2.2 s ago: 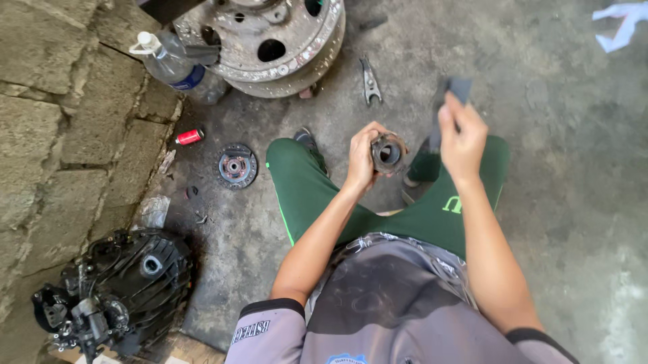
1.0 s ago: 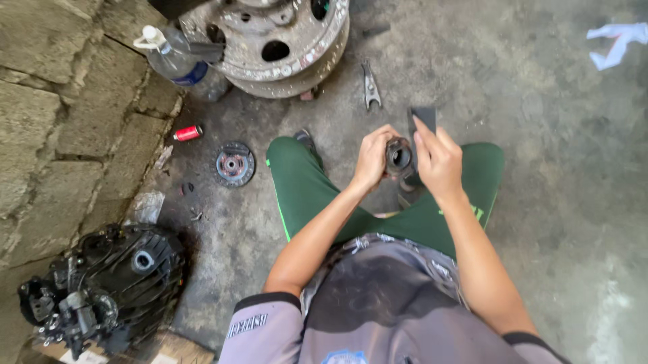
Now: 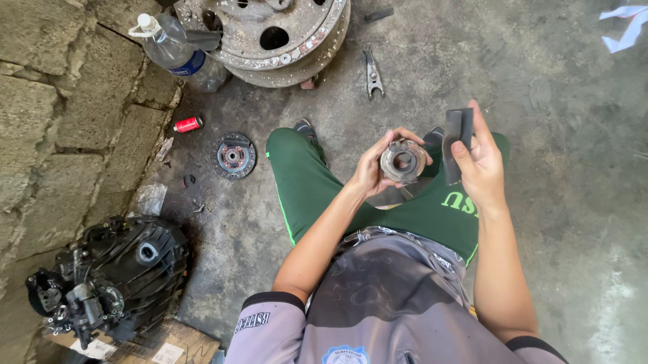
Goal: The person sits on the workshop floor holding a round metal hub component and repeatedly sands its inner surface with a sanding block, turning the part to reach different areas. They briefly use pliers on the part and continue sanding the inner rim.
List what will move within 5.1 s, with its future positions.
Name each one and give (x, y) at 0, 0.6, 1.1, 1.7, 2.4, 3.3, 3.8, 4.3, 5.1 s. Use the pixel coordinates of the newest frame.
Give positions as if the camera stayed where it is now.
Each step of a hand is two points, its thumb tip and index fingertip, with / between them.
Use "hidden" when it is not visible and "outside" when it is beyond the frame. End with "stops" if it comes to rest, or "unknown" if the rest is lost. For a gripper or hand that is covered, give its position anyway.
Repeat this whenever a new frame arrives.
round metal bearing hub: (403, 161) (394, 160) (403, 161) (393, 160) (388, 149) (385, 147) (384, 150) (392, 155) (395, 157)
folded dark gray sandpaper: (457, 145) (424, 145) (421, 137) (410, 137) (409, 139) (407, 138) (405, 139) (411, 131) (411, 135)
left hand: (388, 128)/(419, 142) (374, 131)/(403, 138) (385, 139)/(404, 144) (379, 140)/(399, 141) (372, 131)/(392, 132) (372, 130)/(389, 133) (370, 128)/(386, 133) (373, 132)/(388, 137) (376, 137)/(393, 140)
right hand: (454, 144)/(473, 107) (418, 145)/(428, 127) (417, 141)/(425, 130) (411, 135)/(415, 131) stops

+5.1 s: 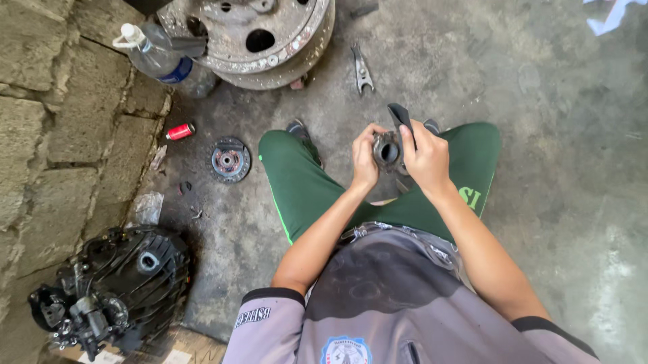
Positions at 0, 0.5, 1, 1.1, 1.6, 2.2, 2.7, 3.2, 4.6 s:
round metal bearing hub: (388, 151) (379, 154) (383, 152) (383, 151) (383, 148) (382, 139) (384, 142) (369, 131) (377, 143)
folded dark gray sandpaper: (402, 127) (436, 118) (410, 139) (408, 135) (410, 138) (407, 129) (408, 125) (431, 136) (401, 114)
left hand: (368, 132)/(384, 134) (359, 136)/(389, 135) (360, 142)/(383, 134) (361, 140)/(382, 133) (365, 134)/(386, 132) (361, 125)/(380, 122) (360, 123)/(381, 125) (346, 111)/(378, 110) (355, 128)/(377, 123)
right hand: (399, 132)/(402, 126) (435, 115)/(432, 111) (406, 139)/(413, 141) (405, 136)/(413, 140) (405, 136)/(413, 140) (401, 131)/(410, 135) (402, 130)/(411, 135) (428, 133)/(435, 133) (397, 112)/(406, 116)

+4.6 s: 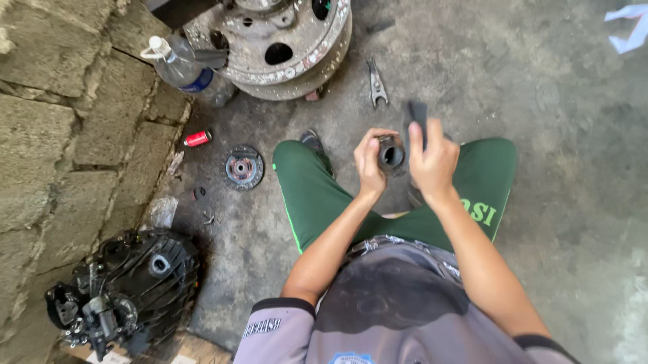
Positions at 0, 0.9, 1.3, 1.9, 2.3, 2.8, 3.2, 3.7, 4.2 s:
folded dark gray sandpaper: (417, 126) (413, 125) (458, 88) (443, 136) (428, 143) (423, 131) (425, 132) (417, 134) (417, 137)
left hand: (370, 139)/(392, 135) (377, 129)/(395, 131) (382, 133)/(402, 136) (381, 133)/(413, 138) (387, 138)/(409, 143) (390, 137)/(409, 140) (392, 133)/(408, 138) (385, 126)/(400, 134) (387, 128)/(402, 134)
right hand: (414, 124)/(422, 128) (418, 115)/(423, 117) (457, 85)/(462, 90) (438, 134)/(444, 130) (426, 139)/(434, 135) (422, 129)/(431, 125) (422, 125)/(434, 128) (412, 130)/(425, 130) (415, 136)/(426, 137)

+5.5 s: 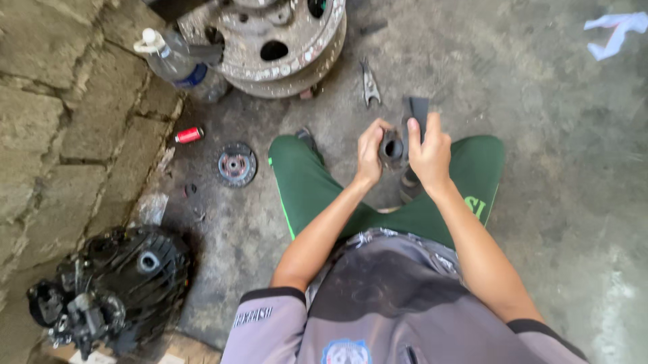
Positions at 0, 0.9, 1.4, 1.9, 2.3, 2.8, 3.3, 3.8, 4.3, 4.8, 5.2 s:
round metal bearing hub: (392, 149) (391, 149) (393, 150) (392, 152) (389, 156) (392, 158) (389, 157) (393, 161) (393, 160) (383, 154) (378, 149)
folded dark gray sandpaper: (417, 121) (410, 122) (416, 118) (445, 118) (428, 154) (417, 157) (415, 158) (412, 162) (414, 164) (407, 162) (406, 154)
left hand: (377, 124)/(391, 131) (370, 127)/(386, 130) (377, 127)/(390, 132) (377, 124)/(408, 135) (374, 130)/(403, 139) (381, 138)/(398, 138) (378, 138)/(393, 136) (385, 143)/(394, 140) (380, 139)/(396, 142) (367, 133)/(387, 137) (361, 127)/(384, 133)
right hand: (408, 124)/(420, 131) (405, 127)/(415, 129) (408, 122)/(418, 127) (446, 113)/(442, 106) (425, 153)/(427, 136) (414, 155)/(426, 116) (411, 153)/(425, 122) (413, 145)/(418, 136) (409, 146)/(412, 138) (402, 145)/(404, 137) (396, 143)/(400, 135)

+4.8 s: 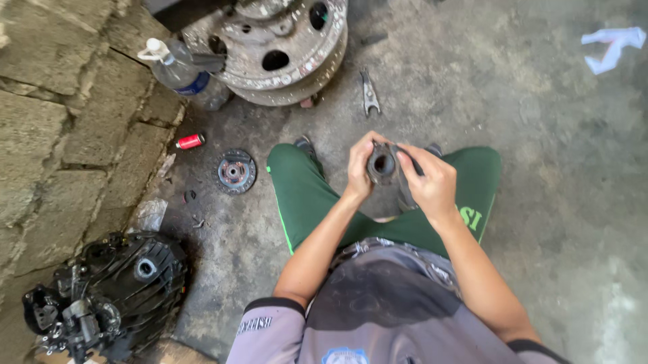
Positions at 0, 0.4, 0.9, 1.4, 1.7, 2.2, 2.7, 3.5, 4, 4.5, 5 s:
folded dark gray sandpaper: (405, 172) (404, 164) (396, 163) (399, 173) (401, 172) (402, 175) (403, 174) (401, 173) (426, 198) (404, 175) (406, 166)
right hand: (400, 156)/(402, 147) (395, 154)/(398, 146) (392, 158)/(394, 149) (396, 162)/(399, 154) (398, 163)/(400, 155) (399, 159)/(402, 150) (401, 159)/(402, 149) (402, 167)/(404, 158) (422, 176)/(424, 166) (400, 156)/(402, 148) (404, 152)/(407, 141)

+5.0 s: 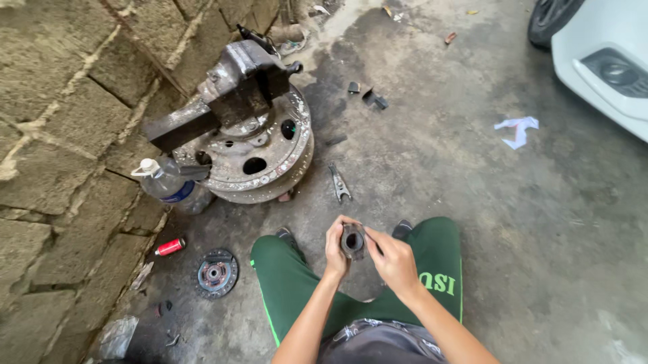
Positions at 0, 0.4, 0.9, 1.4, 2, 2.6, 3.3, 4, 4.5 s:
round metal bearing hub: (352, 241) (358, 236) (366, 231) (361, 232) (349, 230) (331, 237) (335, 241) (350, 248) (351, 254)
folded dark gray sandpaper: (371, 245) (370, 229) (376, 208) (374, 219) (368, 232) (416, 248) (395, 256) (392, 256) (395, 261)
left hand: (339, 225)/(356, 229) (346, 218)/(357, 224) (348, 213)/(361, 216) (344, 214)/(357, 218) (337, 220)/(353, 222) (314, 218)/(342, 220) (317, 220)/(348, 224) (332, 229)/(357, 230) (332, 232)/(359, 237)
right hand: (367, 233)/(367, 224) (366, 218)/(366, 206) (370, 211)/(378, 206) (371, 216)/(375, 212) (362, 219)/(365, 213) (414, 236)/(415, 236) (399, 241)/(386, 239) (393, 244)/(384, 243) (392, 250)/(391, 245)

